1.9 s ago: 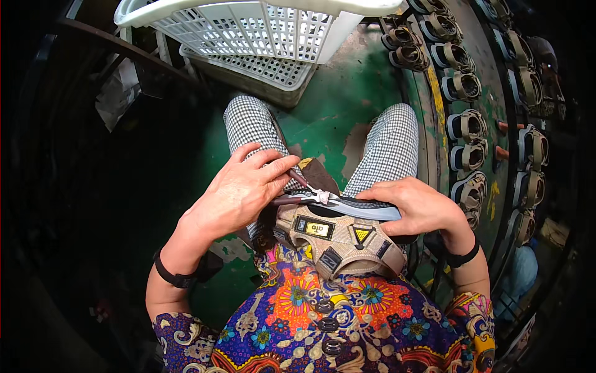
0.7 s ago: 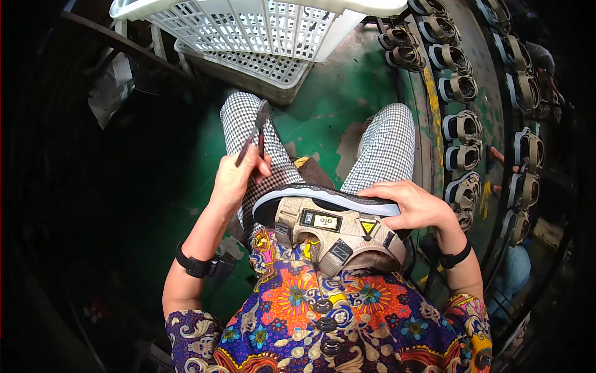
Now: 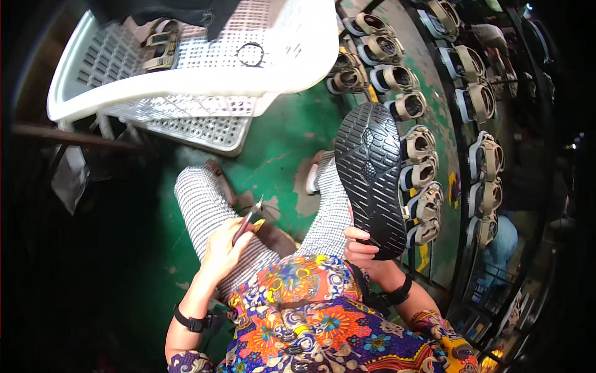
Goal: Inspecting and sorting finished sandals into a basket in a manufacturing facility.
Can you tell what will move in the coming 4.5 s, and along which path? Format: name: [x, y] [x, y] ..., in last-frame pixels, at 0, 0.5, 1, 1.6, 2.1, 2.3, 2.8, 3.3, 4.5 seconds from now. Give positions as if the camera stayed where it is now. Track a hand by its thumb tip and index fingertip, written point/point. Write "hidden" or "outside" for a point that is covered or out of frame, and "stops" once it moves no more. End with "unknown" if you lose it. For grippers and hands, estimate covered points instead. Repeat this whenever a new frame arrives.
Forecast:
small metal cutting pliers: [249, 218] [259, 208] [274, 187] [305, 212] [292, 209] [292, 209] [274, 199] [176, 146] hidden
beige strap sandal: [371, 180] [388, 107] [421, 219] [438, 267] [484, 282] [485, 256] [481, 254] stops
beige strap sandal: [162, 45] [162, 45] [162, 45] [162, 45] [162, 45] [162, 45] [162, 45] [162, 45] [160, 59]
left hand: [251, 236]/[249, 228] [256, 221]/[252, 216] [272, 200]/[273, 207] [299, 223]/[296, 227] [286, 217]/[285, 223] [286, 218]/[286, 225] [270, 212]/[272, 215] [175, 162]/[184, 151] [170, 49]/[162, 57]
right hand: [364, 225]/[365, 235] [358, 199]/[349, 176] [365, 245]/[363, 248] [384, 265]/[385, 251] [454, 271]/[453, 265] [464, 251]/[462, 251] [451, 261]/[451, 259] [355, 209]/[354, 201] [343, 197]/[341, 191]

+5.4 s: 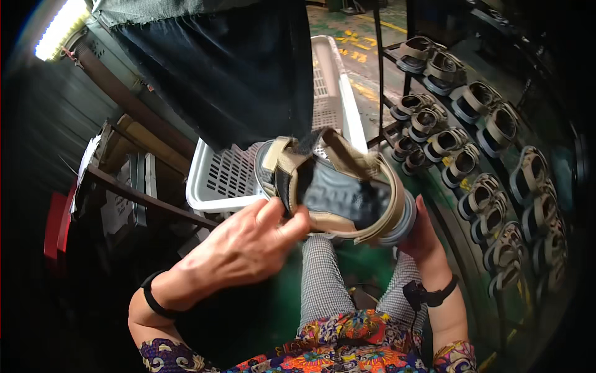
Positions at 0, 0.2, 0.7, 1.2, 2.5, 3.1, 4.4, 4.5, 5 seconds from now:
small metal cutting pliers: hidden hidden [350, 290] [305, 174] hidden hidden hidden hidden hidden
beige strap sandal: [335, 189] [366, 258] [430, 268] [454, 281] [417, 281] [413, 280] [419, 268] [420, 256] [422, 266]
left hand: [274, 225]/[288, 208] [307, 291]/[317, 279] [331, 305]/[335, 298] [299, 194]/[295, 189] [397, 260]/[400, 258] [399, 273]/[395, 269] [397, 292]/[397, 291] [381, 273]/[381, 275] [395, 275]/[395, 280]
right hand: [413, 203]/[388, 195] [420, 287]/[395, 258] [428, 308]/[438, 282] [442, 321]/[447, 295] [416, 307]/[428, 288] [415, 308]/[429, 289] [414, 297]/[425, 278] [418, 297]/[429, 278] [417, 307]/[423, 284]

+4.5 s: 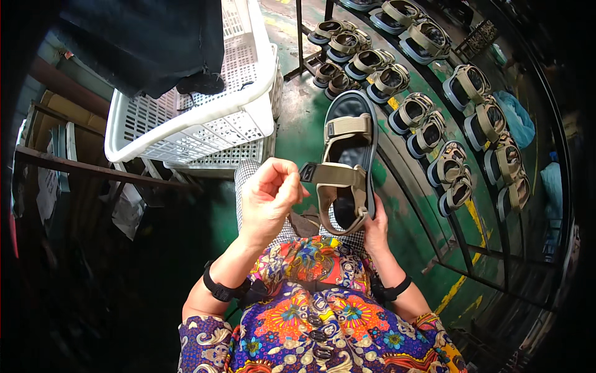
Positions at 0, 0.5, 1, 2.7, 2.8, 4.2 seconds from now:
beige strap sandal: [347, 162] [351, 169] [396, 175] [571, 219] hidden hidden
left hand: [296, 170]/[297, 173] [320, 181]/[322, 187] [324, 201]/[325, 208] [333, 195]/[333, 199] [335, 195]/[335, 199] [241, 59]/[245, 62]
right hand: [358, 212]/[366, 192] [359, 221]/[360, 196] [387, 216]/[373, 214] [533, 255]/[548, 233] [540, 258]/[555, 244] [494, 208]/[490, 204]

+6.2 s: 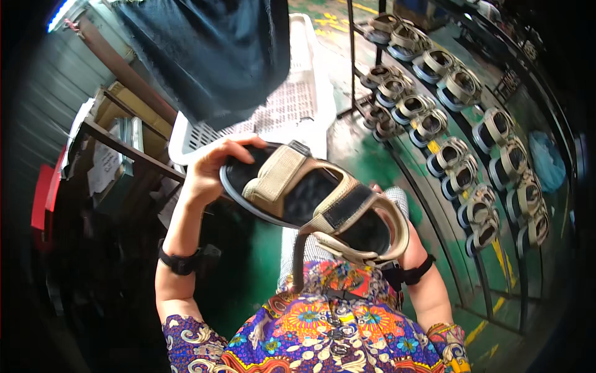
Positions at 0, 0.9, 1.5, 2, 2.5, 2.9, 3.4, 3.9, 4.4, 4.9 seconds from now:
beige strap sandal: [315, 200] [355, 233] [350, 231] [356, 230] [357, 231] [356, 231] [356, 231] [354, 232] [351, 232] [344, 233]
left hand: [254, 176]/[252, 160] [318, 233]/[324, 233] [328, 208]/[337, 213] [359, 233]/[350, 224] [352, 237]/[349, 227] [353, 238]/[349, 227] [353, 239]/[347, 227] [351, 240]/[346, 229] [340, 233]/[342, 217] [328, 238]/[334, 223]
right hand: [374, 189]/[349, 189] [376, 266]/[378, 237] [355, 207]/[357, 212] [358, 211]/[366, 214] [362, 216]/[370, 217] [365, 217]/[373, 216] [358, 226]/[366, 223] [349, 230]/[356, 234] [345, 244]/[345, 227] [336, 248]/[339, 234]

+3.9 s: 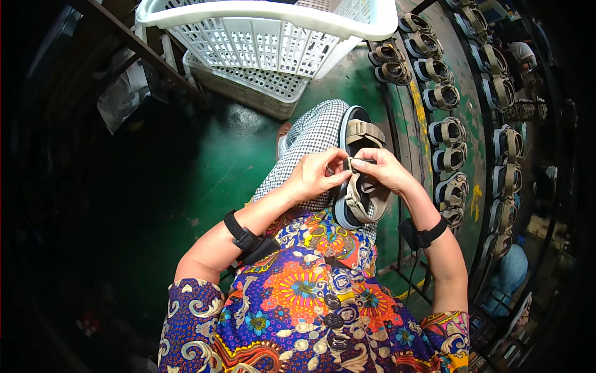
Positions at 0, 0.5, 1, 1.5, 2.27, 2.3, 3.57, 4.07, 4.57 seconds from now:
beige strap sandal: [361, 170] [359, 169] [349, 167] [360, 169] [373, 174] [371, 173] [336, 134] [335, 122] [484, 150]
left hand: [348, 176]/[344, 160] [343, 165]/[348, 145] [328, 167]/[339, 150] [304, 131]/[310, 120] [359, 181]/[369, 159] [354, 185]/[360, 156] [333, 167]/[348, 153] [338, 140]/[342, 117] [437, 165]/[457, 143]
right hand: [352, 163]/[356, 170] [344, 180]/[345, 158] [332, 182]/[337, 164] [364, 142]/[348, 139] [390, 142]/[373, 147] [390, 142]/[372, 147] [335, 211]/[357, 165] [356, 210]/[370, 168] [439, 203]/[452, 189]

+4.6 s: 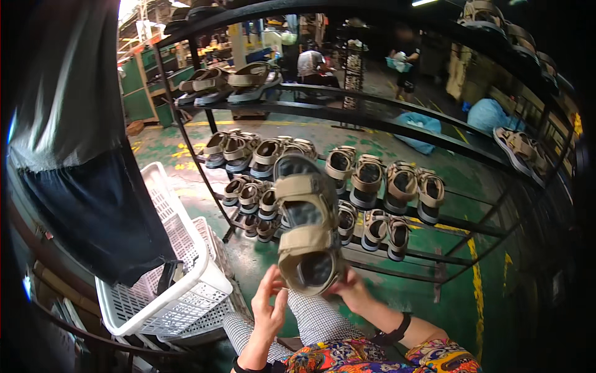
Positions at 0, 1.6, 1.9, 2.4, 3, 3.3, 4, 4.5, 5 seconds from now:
beige strap sandal: [308, 226] hidden hidden hidden hidden hidden hidden hidden [287, 83]
beige strap sandal: [170, 276] [170, 276] [170, 276] [173, 277] [124, 258] [229, 297] [281, 319] [274, 325] [285, 335]
left hand: [284, 290]/[275, 269] [154, 274]/[156, 270] [167, 275]/[166, 277] [173, 276]/[172, 267] [116, 282]/[100, 261] [236, 343]/[223, 325] [290, 339]/[274, 342] [276, 342]/[275, 352] [240, 354]/[239, 362]
right hand: [327, 288]/[327, 268] [303, 295]/[299, 290] [300, 306]/[297, 304] [298, 304]/[294, 303] [215, 318]/[205, 313] [252, 294]/[238, 297] [294, 322]/[291, 314] [279, 325]/[285, 319] [281, 330]/[291, 327]

